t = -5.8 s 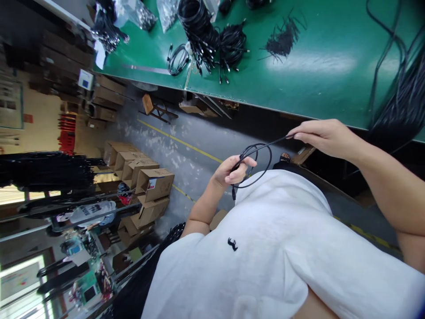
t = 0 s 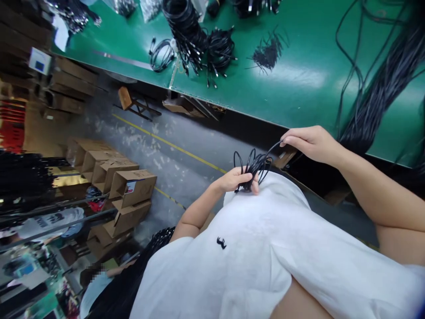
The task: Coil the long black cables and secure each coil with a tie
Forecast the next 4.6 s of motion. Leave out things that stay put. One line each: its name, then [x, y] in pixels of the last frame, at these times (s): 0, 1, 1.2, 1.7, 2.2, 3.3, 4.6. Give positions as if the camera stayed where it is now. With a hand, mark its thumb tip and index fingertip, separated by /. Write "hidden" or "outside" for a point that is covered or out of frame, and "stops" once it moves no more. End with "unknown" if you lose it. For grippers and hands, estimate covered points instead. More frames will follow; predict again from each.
long black cable: [254, 167] [253, 169] [252, 182] [246, 178] [247, 184] [249, 129] [242, 123]
left hand: [253, 175]/[255, 179] [257, 179]/[261, 180] [258, 195]/[265, 199] [248, 182]/[245, 186] [238, 177]/[240, 180] [241, 116]/[245, 134] [249, 118]/[251, 132]
right hand: [282, 140]/[278, 147] [264, 165]/[258, 157] [257, 173]/[244, 169] [248, 170]/[246, 171] [244, 180]/[251, 178] [246, 123]/[248, 125] [286, 63]/[285, 65]

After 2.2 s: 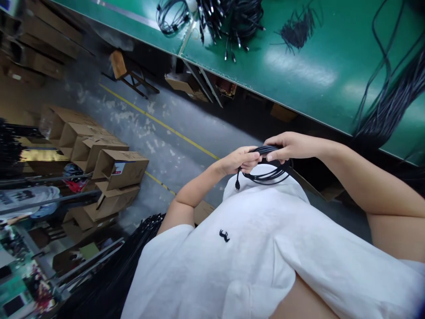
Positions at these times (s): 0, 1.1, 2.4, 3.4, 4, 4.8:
long black cable: [267, 165] [277, 104] [263, 101] [262, 93] [267, 113] [263, 90]
black twist tie: hidden hidden [310, 50] [269, 99] [269, 91] [268, 81]
left hand: [262, 154]/[258, 160] [277, 83]/[274, 108] [274, 94]/[271, 112] [265, 98]/[267, 104] [272, 101]/[271, 114] [272, 84]/[271, 68]
right hand: [264, 160]/[268, 160] [270, 99]/[272, 102] [309, 47]/[308, 50] [271, 97]/[269, 103] [271, 108]/[270, 111] [273, 78]/[276, 84]

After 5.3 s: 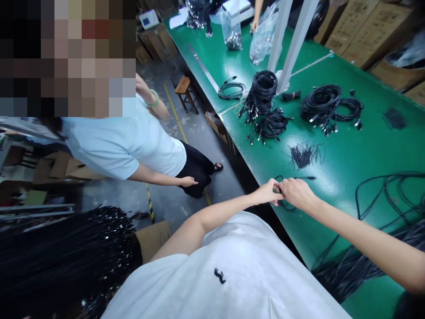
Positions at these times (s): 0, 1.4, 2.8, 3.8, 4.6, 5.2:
long black cable: [284, 192] [287, 194] [280, 195] [301, 160] [424, 66] [398, 85]
black twist tie: [279, 186] [287, 196] hidden [310, 162] [370, 114] [417, 77]
left hand: [283, 195]/[281, 188] [289, 191]/[285, 198] [280, 194]/[280, 193] [277, 167]/[277, 164] [252, 153]/[253, 153] [248, 156]/[249, 158]
right hand: [285, 188]/[285, 190] [286, 193]/[284, 202] [280, 194]/[278, 197] [310, 160]/[303, 163] [423, 71]/outside [409, 83]/[409, 83]

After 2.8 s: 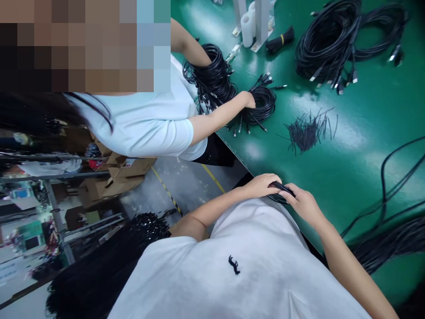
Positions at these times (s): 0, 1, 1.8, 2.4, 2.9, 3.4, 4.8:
long black cable: [280, 191] [300, 142] outside outside outside outside outside
black twist tie: hidden [310, 154] [416, 45] outside hidden hidden hidden
small bunch of coiled black cables: [380, 28] [380, 28] [380, 28] [380, 28] [380, 28] [380, 28] outside
left hand: [281, 191]/[281, 188] [274, 157]/[275, 152] [246, 138]/[247, 138] [242, 144]/[244, 145] [241, 144]/[243, 145] [242, 146]/[244, 147] [251, 142]/[255, 143]
right hand: [279, 192]/[280, 192] [309, 154]/[303, 153] outside outside outside outside outside

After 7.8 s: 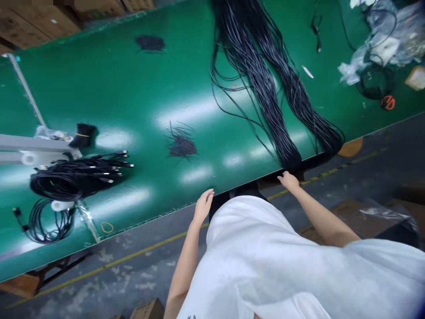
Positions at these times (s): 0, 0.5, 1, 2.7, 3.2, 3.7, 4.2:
long black cable: hidden [272, 177] [354, 187] [247, 237] [218, 258] [262, 257] [229, 272]
left hand: [211, 195]/[213, 190] [276, 196]/[272, 182] [300, 189]/[298, 188] [238, 255]/[245, 254] [215, 281]/[220, 274] [264, 261]/[267, 253] [211, 315]/[216, 295]
right hand: [274, 176]/[278, 179] [278, 183]/[278, 186] outside unknown

